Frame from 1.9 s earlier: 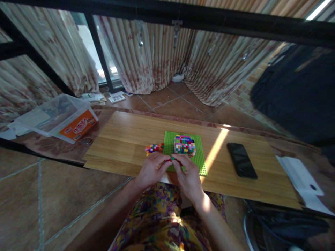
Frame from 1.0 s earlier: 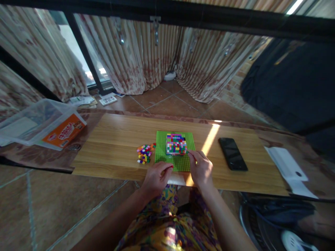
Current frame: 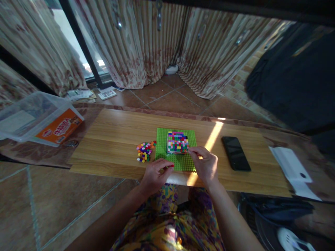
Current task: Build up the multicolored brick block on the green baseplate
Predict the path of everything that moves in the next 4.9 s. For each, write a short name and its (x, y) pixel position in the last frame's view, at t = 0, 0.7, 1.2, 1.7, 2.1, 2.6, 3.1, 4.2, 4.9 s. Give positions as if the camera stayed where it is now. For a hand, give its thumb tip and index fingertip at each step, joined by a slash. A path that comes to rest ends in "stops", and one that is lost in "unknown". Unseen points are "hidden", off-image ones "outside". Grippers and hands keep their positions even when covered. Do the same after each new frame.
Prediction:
small red brick: (173, 166) (172, 162) (175, 167) (176, 166) (187, 152) (185, 149) (185, 150) (185, 156) (185, 156)
small yellow brick: hidden hidden hidden hidden hidden hidden (150, 158) hidden (185, 160)
left hand: (172, 168)/(175, 167) (172, 165)/(175, 162) (178, 167)/(179, 172) (175, 166)/(178, 172) (142, 162)/(144, 157) (140, 161)/(142, 161) (147, 161)/(149, 160) (163, 166)/(164, 166) (158, 160)/(162, 156)
right hand: (190, 151)/(187, 151) (192, 158)/(188, 155) (180, 169)/(175, 165) (180, 167)/(177, 165) (190, 153)/(187, 152) (187, 150)/(185, 150) (187, 152)/(184, 151) (177, 168)/(174, 164) (187, 162)/(185, 159)

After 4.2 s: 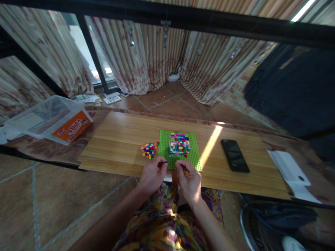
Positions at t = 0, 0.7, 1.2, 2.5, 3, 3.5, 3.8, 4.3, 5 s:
small red brick: (186, 156) (186, 156) (186, 156) (187, 153) (193, 157) (189, 158) (186, 159) (186, 148) (185, 148)
left hand: (166, 164)/(167, 164) (162, 159)/(165, 155) (183, 163)/(186, 164) (188, 151)/(186, 153) (187, 153)/(189, 149) (186, 160)/(188, 159) (184, 160)/(186, 162) (176, 161)/(178, 161) (154, 160)/(157, 158)
right hand: (179, 166)/(177, 163) (188, 161)/(187, 158) (188, 164)/(186, 162) (188, 157)/(185, 155) (193, 159)/(190, 157) (189, 162)/(186, 158) (188, 163)/(184, 160) (186, 150)/(183, 150) (187, 152)/(183, 152)

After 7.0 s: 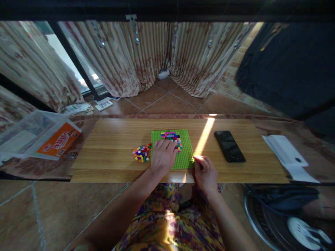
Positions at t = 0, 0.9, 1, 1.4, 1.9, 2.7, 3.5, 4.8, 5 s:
left hand: (178, 150)/(177, 147) (177, 150)/(176, 154) (177, 150)/(176, 152) (142, 157)/(145, 154) (147, 160)/(149, 159) (174, 152)/(174, 153) (174, 150)/(174, 151) (174, 151)/(174, 155) (172, 153)/(174, 154)

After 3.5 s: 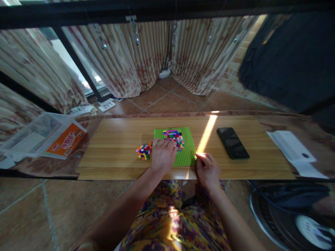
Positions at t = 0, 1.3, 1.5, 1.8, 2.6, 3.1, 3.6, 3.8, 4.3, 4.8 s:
small white brick: hidden hidden hidden hidden hidden hidden (161, 142) (172, 146) stops
left hand: (176, 147)/(176, 148) (176, 148)/(176, 153) (175, 150)/(177, 151) (156, 145)/(158, 143) (150, 146)/(152, 145) (153, 145)/(154, 146) (159, 145)/(162, 145) (171, 147)/(173, 149) (175, 148)/(176, 146) (174, 148)/(176, 148)

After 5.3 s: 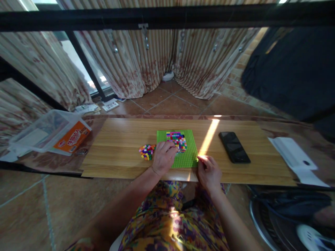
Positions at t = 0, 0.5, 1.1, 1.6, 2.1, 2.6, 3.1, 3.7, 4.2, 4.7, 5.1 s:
left hand: (176, 150)/(178, 152) (154, 152)/(157, 148) (153, 148)/(155, 146) (153, 145)/(155, 146) (171, 151)/(174, 152) (175, 149)/(175, 149) (174, 150)/(175, 152) (174, 153)/(176, 151) (157, 148)/(156, 147) (156, 146)/(156, 146) (156, 146)/(159, 145)

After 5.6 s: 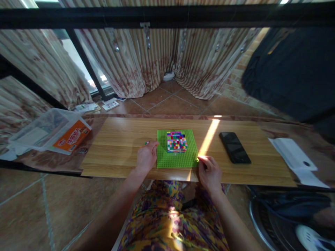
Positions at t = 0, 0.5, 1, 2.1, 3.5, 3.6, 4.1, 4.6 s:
small teal brick: hidden (156, 146) (171, 148) (172, 145) (173, 146) (173, 146) (173, 146) hidden
left hand: (156, 147)/(159, 145) (155, 147)/(156, 143) (171, 149)/(174, 149) (171, 149)/(173, 149) (171, 149)/(174, 150) stops

